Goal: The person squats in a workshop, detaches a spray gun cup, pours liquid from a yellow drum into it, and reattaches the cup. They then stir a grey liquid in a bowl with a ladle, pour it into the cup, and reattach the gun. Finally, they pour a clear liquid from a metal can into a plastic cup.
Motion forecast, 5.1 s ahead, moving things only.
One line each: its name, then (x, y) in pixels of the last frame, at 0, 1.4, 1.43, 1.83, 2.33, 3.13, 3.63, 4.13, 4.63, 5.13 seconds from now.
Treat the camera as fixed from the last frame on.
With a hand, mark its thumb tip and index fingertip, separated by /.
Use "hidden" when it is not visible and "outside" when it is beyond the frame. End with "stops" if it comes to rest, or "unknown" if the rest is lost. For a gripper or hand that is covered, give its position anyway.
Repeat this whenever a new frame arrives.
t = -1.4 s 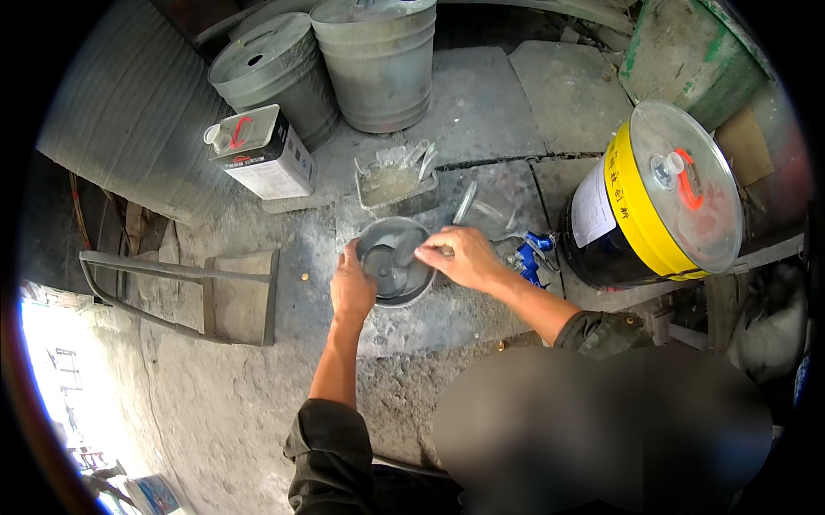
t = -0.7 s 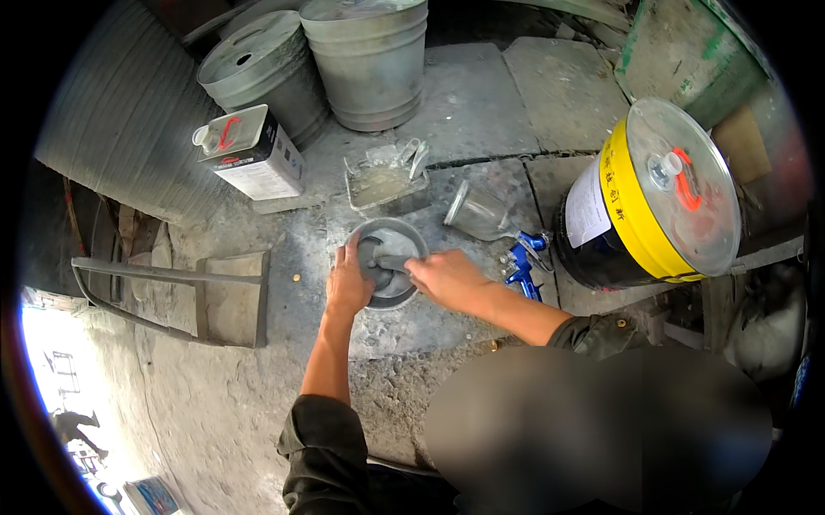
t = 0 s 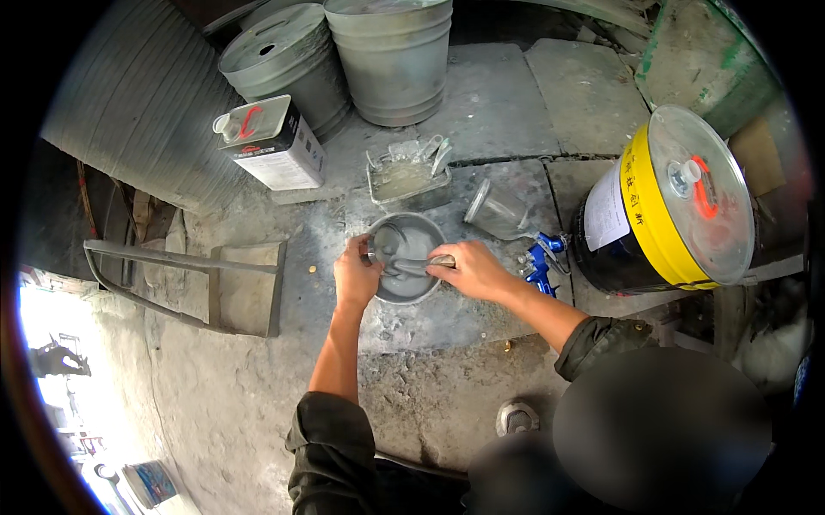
round grey cup lid: (385, 247) (407, 243) (404, 245) (393, 256) (394, 259) (403, 242) (388, 277) (327, 312) (368, 329) (362, 333)
paint brush: (415, 265) (414, 268) (414, 265) (424, 261) (441, 242) (436, 255) (445, 246) (402, 275) (401, 298) (401, 298)
left hand: (383, 269)/(366, 233) (391, 260)/(393, 231) (387, 264)/(390, 235) (382, 274)/(381, 239) (378, 267)/(374, 242) (387, 257)/(380, 243) (370, 303)/(382, 291) (313, 332)/(303, 324) (357, 349)/(350, 342) (335, 365)/(331, 359)
right hand: (432, 272)/(436, 263) (449, 255)/(450, 243) (445, 258)/(446, 247) (438, 255)/(443, 248) (457, 236)/(458, 235) (483, 235)/(481, 228) (470, 238)/(469, 231) (425, 277)/(423, 266) (459, 300)/(454, 265) (542, 288)/(555, 275)

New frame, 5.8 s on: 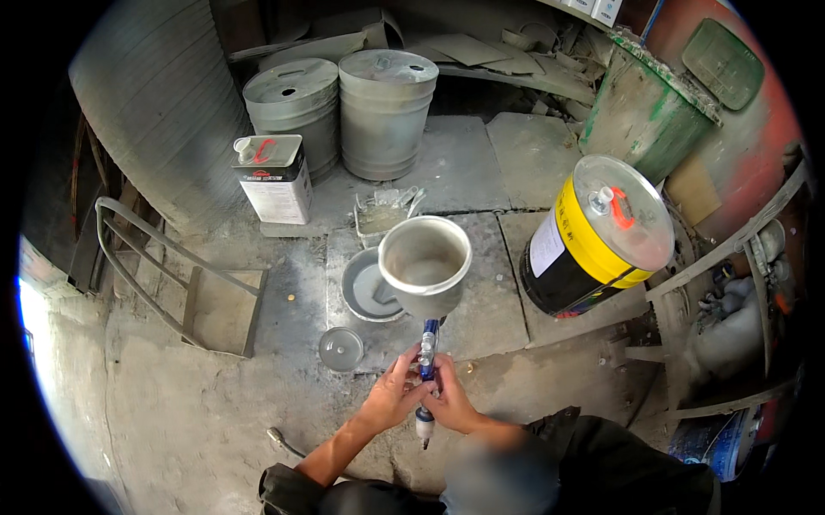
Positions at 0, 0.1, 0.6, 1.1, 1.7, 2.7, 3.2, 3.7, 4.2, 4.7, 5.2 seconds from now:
paint brush: (384, 294) (384, 294) (384, 294) (395, 286) (388, 241) (402, 259) (397, 242) (406, 262) (392, 275) (395, 225) (377, 241)
blue spray gun with metal cup: (429, 328) (421, 344) (381, 322) (310, 335) (323, 326) (322, 321) (312, 301) (301, 310) (298, 303) (314, 301) (294, 302)
left hand: (432, 389)/(419, 349) (424, 391)/(412, 357) (380, 369)/(385, 359) (289, 360)/(306, 381) (294, 334)/(277, 358) (288, 333)/(278, 364) (283, 331)/(299, 364) (288, 337)/(305, 346) (299, 332)/(303, 342) (324, 352)/(312, 355) (293, 365)/(280, 352)
right hand: (420, 389)/(426, 358) (413, 395)/(419, 361) (408, 392)/(400, 367) (402, 298)/(406, 285) (385, 228)/(402, 240) (399, 250)/(410, 257) (407, 225)/(409, 241) (402, 259)/(414, 266) (386, 284)/(401, 279) (400, 211)/(401, 225) (386, 218)/(385, 227)

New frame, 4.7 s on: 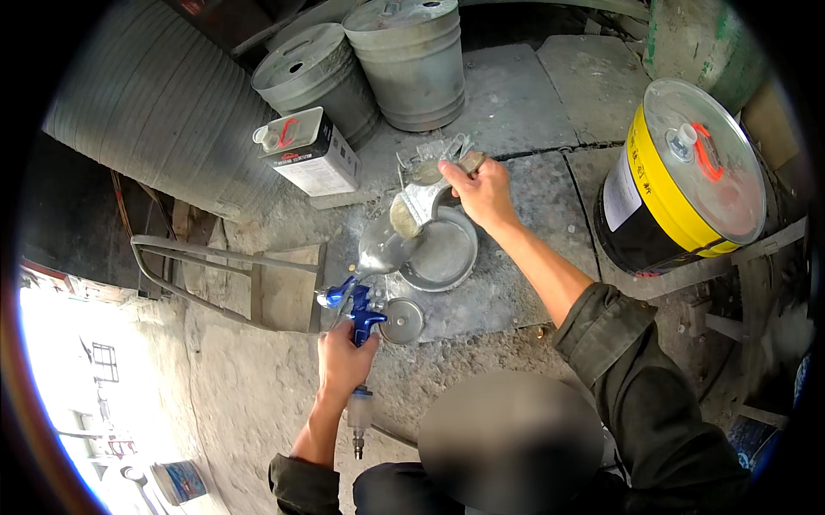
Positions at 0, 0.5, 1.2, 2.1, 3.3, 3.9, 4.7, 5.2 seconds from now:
paint brush: (431, 192) (416, 211) (442, 234) (436, 250) (465, 231) stops
blue spray gun with metal cup: (355, 286) (337, 287) (327, 308) (327, 300) (301, 285) (418, 405) (446, 393) (443, 411)
yellow and black drum: (678, 180) (678, 180) (678, 180) (678, 180) (678, 180) (673, 181) (655, 251) (572, 301)
left hand: (373, 335)/(362, 338) (346, 347)/(333, 335) (330, 353)/(323, 346) (319, 342)/(308, 340) (303, 331)/(292, 337) (414, 417)/(414, 407) (446, 423)/(432, 426) (444, 442)/(430, 444)
right hand: (433, 175)/(439, 189) (422, 182)/(425, 192) (441, 210)/(443, 218) (450, 249)/(438, 246) (470, 236)/(472, 219) (710, 131)/(713, 139) (667, 228)/(676, 269) (496, 376)/(502, 401)

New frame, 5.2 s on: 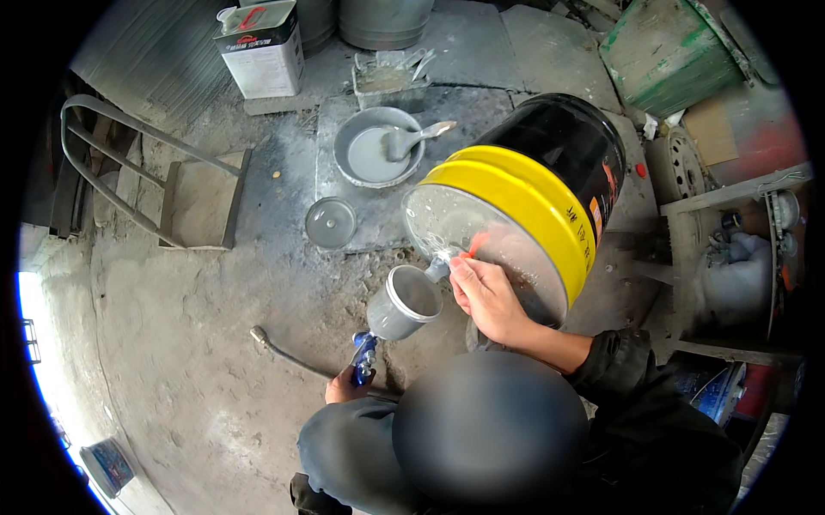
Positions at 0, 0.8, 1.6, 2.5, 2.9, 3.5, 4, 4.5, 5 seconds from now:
round grey cup lid: (330, 223) (330, 223) (330, 223) (329, 223) (268, 221) (295, 293) (342, 306) (296, 164) outside
blue spray gun with metal cup: (370, 339) (372, 345) (377, 352) (291, 414) (307, 400) (325, 326) (338, 324) (303, 258) (475, 45)
yellow and black drum: (522, 206) (511, 209) (607, 136) (612, 122) stops
air hose with metal coupler: (291, 359) (291, 359) (291, 359) (291, 359) (291, 359) (291, 359) (291, 359) (291, 359) (310, 373)
left hand: (374, 374)/(358, 378) (376, 378)/(360, 382) (376, 362)/(369, 350) (320, 422)/(320, 432) (324, 412)/(327, 421) (335, 360)/(327, 370) (331, 355)/(324, 360) (330, 305)/(321, 308) (283, 312)/(270, 302)
right hand: (458, 260)/(461, 295) (437, 275)/(440, 302) (662, 107)/(647, 105) (348, 252)/(331, 192) (298, 244)/(263, 180) (340, 319)/(260, 267) (373, 308)/(329, 329) (343, 276)/(349, 197) (461, 85)/(471, 95)

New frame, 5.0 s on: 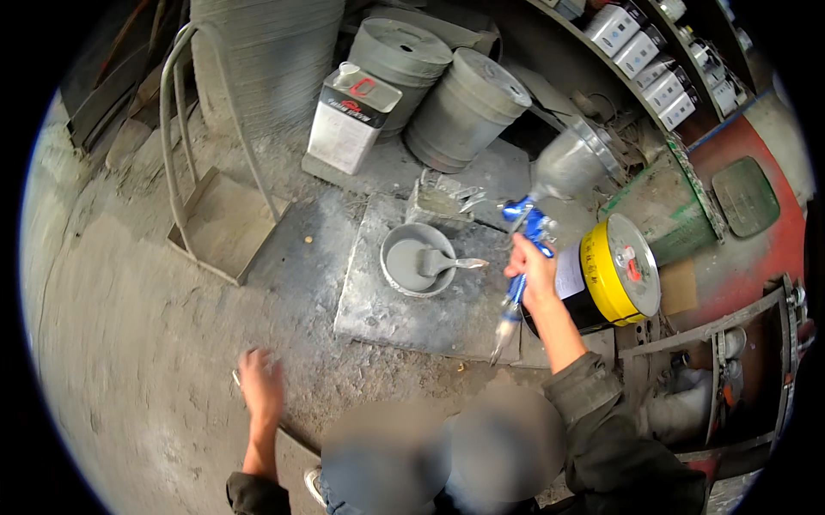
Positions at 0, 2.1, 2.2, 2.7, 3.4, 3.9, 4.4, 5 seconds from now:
round grey cup lid: (598, 145) (675, 224) (678, 227) (690, 241) (679, 233) (620, 242) (623, 209) (578, 177)
blue spray gun with metal cup: (532, 212) (594, 246) (599, 247) (609, 255) (589, 248) (539, 245) (531, 236) (544, 247)
air hose with metal coupler: (291, 434) (452, 401) (454, 399) (450, 401) (435, 400) (420, 367) (419, 373) (294, 425)
left hand: (280, 369)/(270, 355) (491, 392)/(479, 382) (495, 390)/(482, 377) (482, 390)/(483, 363) (472, 383)/(477, 357) (440, 371)/(437, 357) (426, 375)/(428, 366) (251, 386)/(242, 377)
right hand: (511, 240)/(515, 250) (572, 256)/(570, 247) (576, 257)/(576, 250) (584, 267)/(583, 266) (581, 262)/(576, 262) (530, 251)/(533, 276) (522, 244)/(528, 266) (533, 264)/(540, 269)

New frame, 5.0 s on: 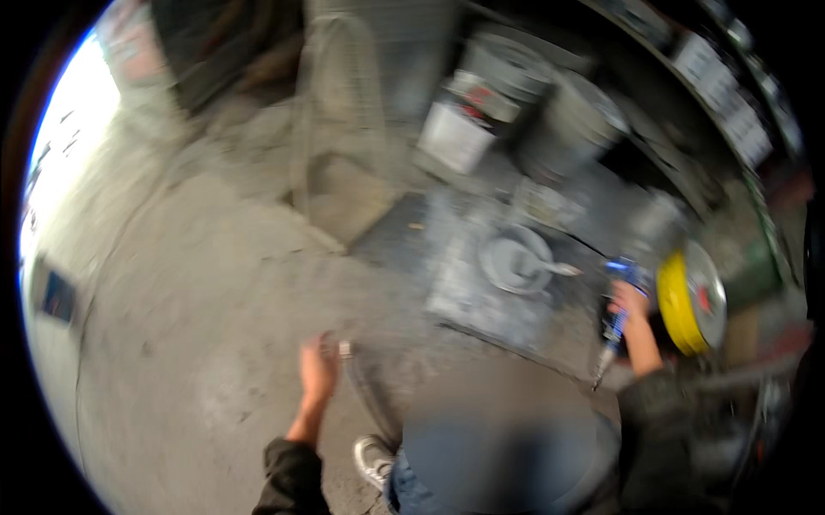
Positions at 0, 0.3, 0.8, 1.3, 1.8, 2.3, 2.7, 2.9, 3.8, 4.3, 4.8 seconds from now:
round grey cup lid: (665, 206) (651, 223) (500, 315) (501, 320) (436, 278) (256, 368) (131, 494) hidden hidden hidden hidden
blue spray gun with metal cup: (629, 268) (624, 288) (535, 358) (520, 351) (551, 351) (608, 289) (664, 197) (707, 164) (686, 122) (675, 91) (667, 88)
left hand: (335, 345)/(328, 335) (363, 325)/(360, 316) (544, 350)/(573, 301) (511, 351)/(513, 290) (460, 305)/(433, 254) (276, 390)/(240, 344) outside/(107, 466) unknown
right hand: (618, 282)/(623, 288) (613, 311)/(619, 316) (547, 378)/(536, 351) (534, 378)/(530, 345) (551, 370)/(556, 343) (624, 330)/(624, 300) (704, 247)/(682, 209) (746, 213)/(721, 176) (690, 153)/(698, 171) (673, 114)/(688, 134) (658, 103)/(677, 124)

